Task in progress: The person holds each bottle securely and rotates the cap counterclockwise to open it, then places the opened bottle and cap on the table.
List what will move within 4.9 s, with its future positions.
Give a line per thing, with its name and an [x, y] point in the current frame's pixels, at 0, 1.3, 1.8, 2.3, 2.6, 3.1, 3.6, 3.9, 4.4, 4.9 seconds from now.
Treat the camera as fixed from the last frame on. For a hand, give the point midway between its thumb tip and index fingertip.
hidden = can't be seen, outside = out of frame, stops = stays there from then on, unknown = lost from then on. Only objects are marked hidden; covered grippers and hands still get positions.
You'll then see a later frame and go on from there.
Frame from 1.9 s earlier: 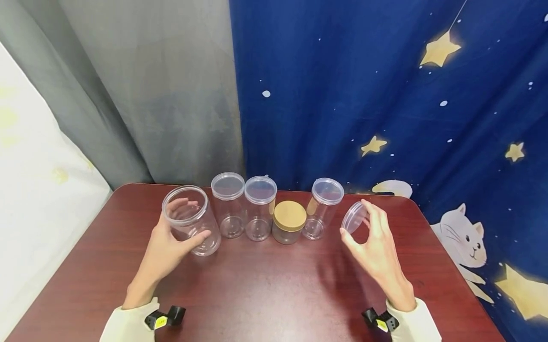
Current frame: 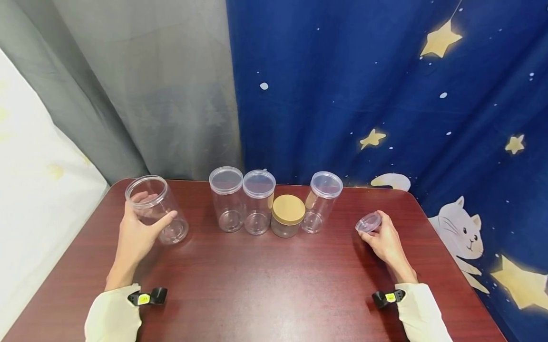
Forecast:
clear plastic lid: [369, 223] [364, 233] stops
left hand: [154, 202] [155, 206] [155, 206] [144, 202] [122, 194] [165, 196] [209, 201] [217, 200] [224, 197] [223, 198]
right hand: [366, 223] [361, 237] stops

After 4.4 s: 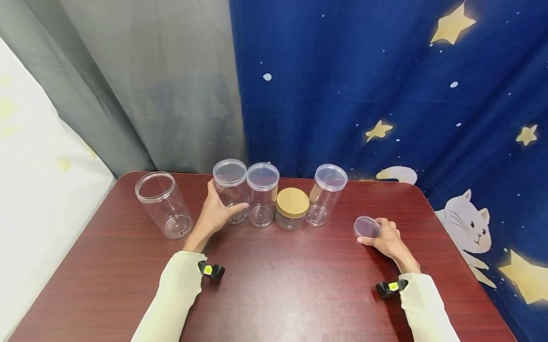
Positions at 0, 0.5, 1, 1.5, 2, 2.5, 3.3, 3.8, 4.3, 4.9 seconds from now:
tall clear plastic jar: [232, 194] [232, 194] [225, 197] [229, 207] [238, 214] [254, 223] [262, 226] [269, 229] [272, 231] [274, 234]
clear plastic lid: [230, 172] [229, 172] [222, 176] [223, 182] [236, 189] [255, 200] [264, 205] [273, 209] stops
left hand: [228, 191] [227, 191] [222, 197] [226, 203] [235, 209] [252, 220] [259, 226] [268, 228] [270, 229] [273, 231]

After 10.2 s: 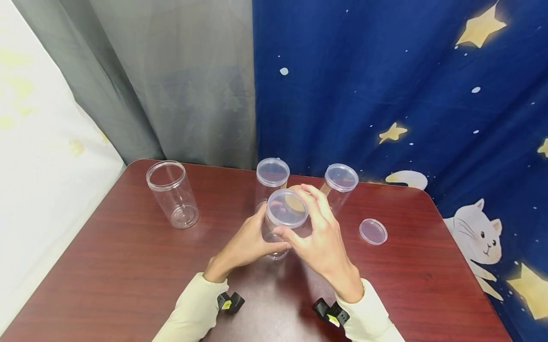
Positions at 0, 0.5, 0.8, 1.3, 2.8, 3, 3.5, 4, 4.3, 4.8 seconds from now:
clear plastic lid: [288, 207] [290, 209] [291, 209] [290, 210] [292, 215] [292, 215] [293, 218] [292, 217] [290, 210] [291, 211]
right hand: [277, 210] [273, 212] [274, 213] [275, 214] [281, 223] [281, 223] [283, 226] [289, 215] [288, 212] [276, 215]

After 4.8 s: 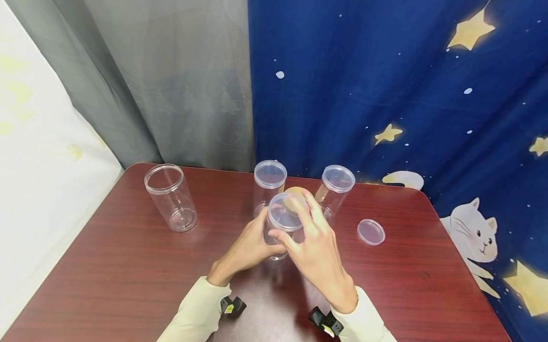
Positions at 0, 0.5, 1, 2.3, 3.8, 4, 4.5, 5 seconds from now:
right hand: [273, 216] [272, 215] [273, 216] [280, 228] [276, 222] stops

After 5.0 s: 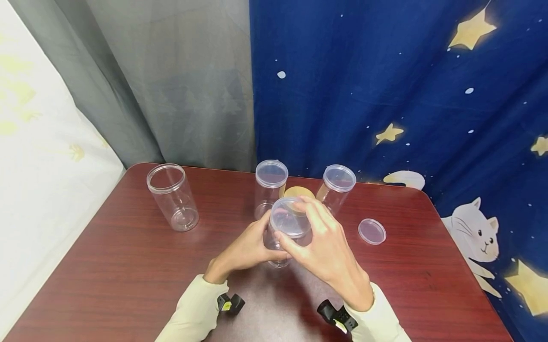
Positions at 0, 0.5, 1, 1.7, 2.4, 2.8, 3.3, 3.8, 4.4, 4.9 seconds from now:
tall clear plastic jar: [282, 236] [281, 235] [278, 229] [266, 218] [249, 206] [242, 202] [233, 200] [229, 199] [220, 198] [218, 198]
clear plastic lid: [292, 218] [290, 215] [304, 207] [332, 205] [354, 208] [362, 210] [363, 215] [362, 221] [361, 228] [354, 236]
left hand: [284, 232] [283, 232] [280, 230] [267, 218] [248, 205] [240, 201] [231, 197] [224, 196] [216, 197] [214, 195]
right hand: [278, 221] [280, 217] [294, 208] [321, 204] [348, 204] [355, 202] [355, 209] [356, 217] [358, 226] [351, 235]

